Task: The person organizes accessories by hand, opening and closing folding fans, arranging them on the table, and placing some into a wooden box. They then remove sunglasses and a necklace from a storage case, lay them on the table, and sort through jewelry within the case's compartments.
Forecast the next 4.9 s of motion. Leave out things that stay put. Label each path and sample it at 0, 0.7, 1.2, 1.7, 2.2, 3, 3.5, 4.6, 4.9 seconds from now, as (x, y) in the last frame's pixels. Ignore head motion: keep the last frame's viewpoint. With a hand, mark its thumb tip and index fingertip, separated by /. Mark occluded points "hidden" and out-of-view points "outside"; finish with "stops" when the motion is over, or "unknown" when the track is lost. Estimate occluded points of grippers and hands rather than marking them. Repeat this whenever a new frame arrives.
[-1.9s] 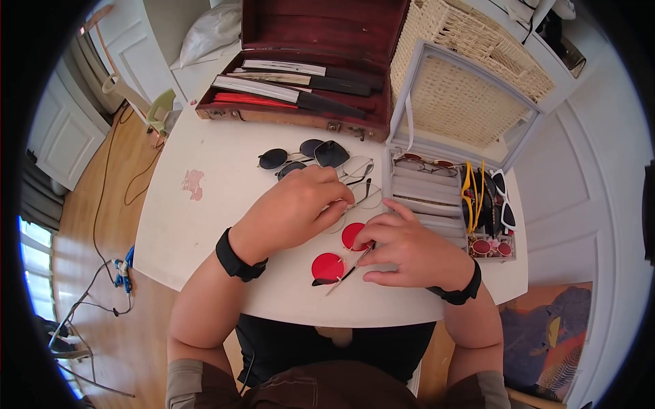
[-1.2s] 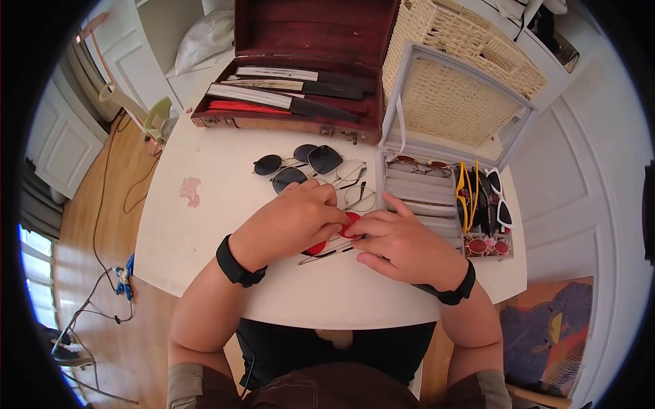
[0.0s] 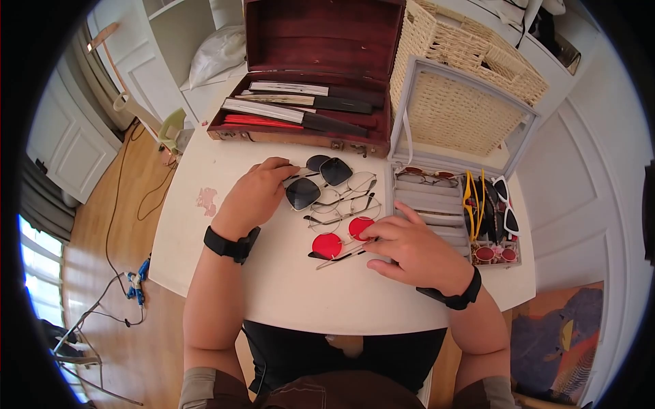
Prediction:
black oval wire-frame sunglasses: (304, 168) (309, 162) (312, 160) stops
round clear-lens glasses: (427, 177) (427, 177) (427, 177) (427, 177) (427, 177) (427, 177) (423, 177) (425, 177) (436, 163)
left hand: (278, 183)/(293, 171) (293, 179)/(297, 165) (302, 185)/(304, 168) (310, 192)/(318, 171) (328, 215)/(341, 196) (326, 213)/(333, 195) (328, 213)/(334, 195) unknown
right hand: (373, 266)/(372, 251) (373, 266)/(371, 250) (372, 267)/(367, 245) (372, 264)/(367, 239) unknown

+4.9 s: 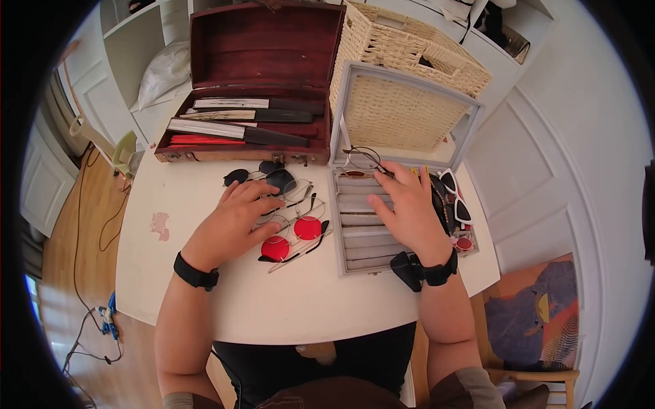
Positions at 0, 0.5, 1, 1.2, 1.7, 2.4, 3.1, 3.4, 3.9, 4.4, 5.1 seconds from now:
round clear-lens glasses: (377, 165) (362, 173) (304, 255) (305, 249) (303, 254) (291, 276) (291, 269) stops
narrow red oval gold-frame sunglasses: (363, 174) (363, 174) (363, 174) (363, 174) (363, 174) (363, 174) (363, 174) (363, 174) (363, 181) (361, 183) (369, 199)
left hand: (273, 228)/(279, 207) (274, 216)/(278, 199) (262, 199)/(268, 189) (265, 205)/(271, 192) (279, 246)/(284, 236) (277, 235)/(281, 229) (281, 230)/(283, 224) (282, 232)/(285, 224) (284, 234)/(287, 226) stops
right hand: (375, 198)/(380, 175) (364, 207)/(365, 178) (325, 283)/(304, 263) (327, 275)/(306, 257) (327, 276)/(304, 262) (317, 288)/(297, 281) (373, 205)/(370, 191) (382, 197)/(377, 185) (374, 200)/(368, 188) (374, 196)/(368, 186) (373, 201)/(368, 196)

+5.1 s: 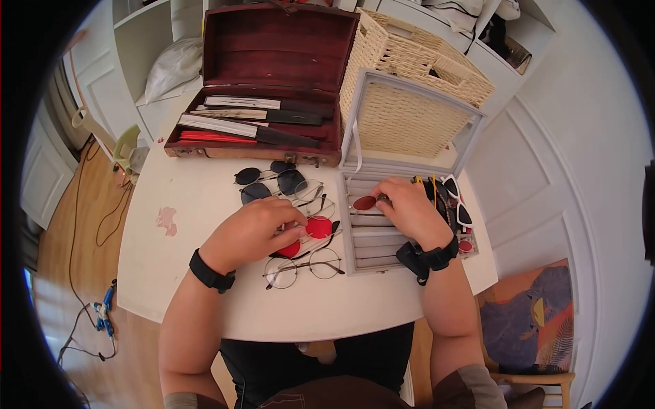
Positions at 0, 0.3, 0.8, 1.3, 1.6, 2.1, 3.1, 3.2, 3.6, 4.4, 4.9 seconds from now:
narrow red oval gold-frame sunglasses: (380, 200) (379, 202) (328, 281) (311, 288) stops
yellow-frame sunglasses: (426, 188) (426, 188) (426, 188) (426, 188) (426, 188) (426, 188) (423, 212) (423, 212) (421, 213) (302, 248) (277, 236)
left hand: (302, 232)/(302, 225) (300, 232)/(300, 225) (295, 230)/(297, 224) (296, 230)/(296, 224) (297, 230)/(298, 224) (298, 232)/(301, 223) (290, 218)/(290, 214) (289, 219)/(289, 215) (287, 215)/(288, 212) (280, 214)/(285, 207) (275, 206)/(291, 198)
right hand: (381, 203)/(377, 198) (381, 200)/(379, 199) (338, 284)/(331, 278) (324, 288)/(322, 287) (329, 286)/(330, 285) (315, 289)/(324, 284) (428, 213)/(439, 220) (425, 212)/(437, 219) (426, 212)/(434, 218) (304, 250)/(303, 251) (290, 251)/(289, 252)

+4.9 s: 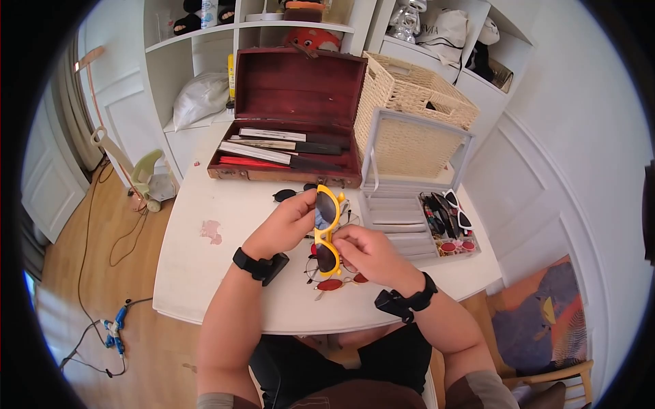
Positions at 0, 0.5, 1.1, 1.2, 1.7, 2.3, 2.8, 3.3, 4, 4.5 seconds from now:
yellow-frame sunglasses: (325, 232) (279, 192) (246, 214) (247, 216) (247, 215) (259, 220) (262, 222) (266, 223) stops
left hand: (322, 210)/(333, 205) (269, 169)/(277, 167) (251, 199)/(253, 199) (253, 201)/(254, 200) (246, 200)/(245, 198) (256, 211)/(247, 220) (251, 218)/(251, 217) (252, 215)/(251, 212) (255, 211)/(254, 206) (257, 210)/(255, 209)
right hand: (335, 244)/(332, 247) (433, 275)/(434, 272) (438, 272)/(438, 272) (438, 273)/(438, 272) (438, 273)/(439, 273) (439, 274)/(439, 273) (439, 275)/(439, 273) (437, 274)/(439, 273) (460, 266)/(462, 260) (461, 250)/(462, 247)

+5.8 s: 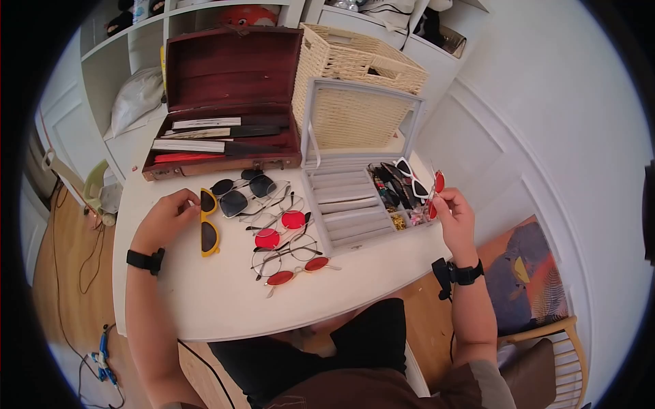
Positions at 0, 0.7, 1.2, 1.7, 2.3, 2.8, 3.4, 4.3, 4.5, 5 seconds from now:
red oval pink-rimmed sunglasses: (436, 195) (258, 242) (238, 255) (230, 255) (235, 249) stops
left hand: (195, 209)/(195, 206) (195, 210)/(195, 206) (194, 210)/(194, 206) (195, 211)/(193, 208) (193, 207)/(192, 205) (152, 170)/(155, 173) (126, 169)/(134, 172) (125, 169)/(133, 172) unknown
right hand: (435, 200)/(436, 200) (258, 249)/(270, 248) (231, 248)/(248, 251) (233, 271)/(231, 256) (243, 272)/(240, 254) (385, 248)/(383, 237) (432, 202)/(433, 190) (427, 192)/(427, 186) (436, 188)/(436, 183) (436, 198)/(435, 194)

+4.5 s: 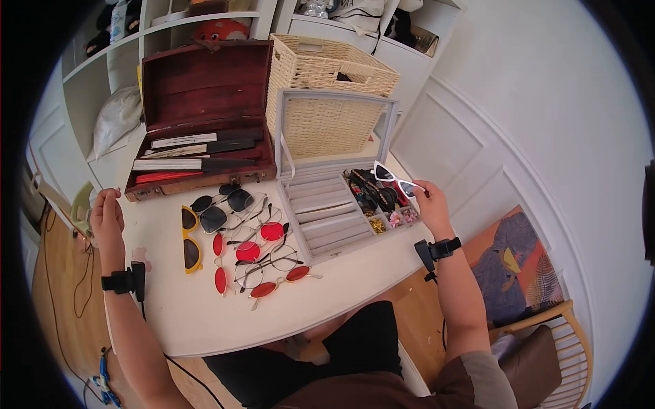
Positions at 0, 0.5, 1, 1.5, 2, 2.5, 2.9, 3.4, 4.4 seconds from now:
white cat-eye sunglasses: (396, 180) (396, 189) (399, 192) (400, 186) (243, 289) (221, 302) (218, 297) (217, 283) (212, 285)
right hand: (414, 189)/(413, 184) (414, 198)/(413, 194) (414, 203)/(411, 199) (421, 202)/(418, 191) (272, 306)/(259, 297) (237, 345)/(221, 319) (228, 339)/(216, 317) (219, 330)/(209, 306) (383, 209)/(391, 199)

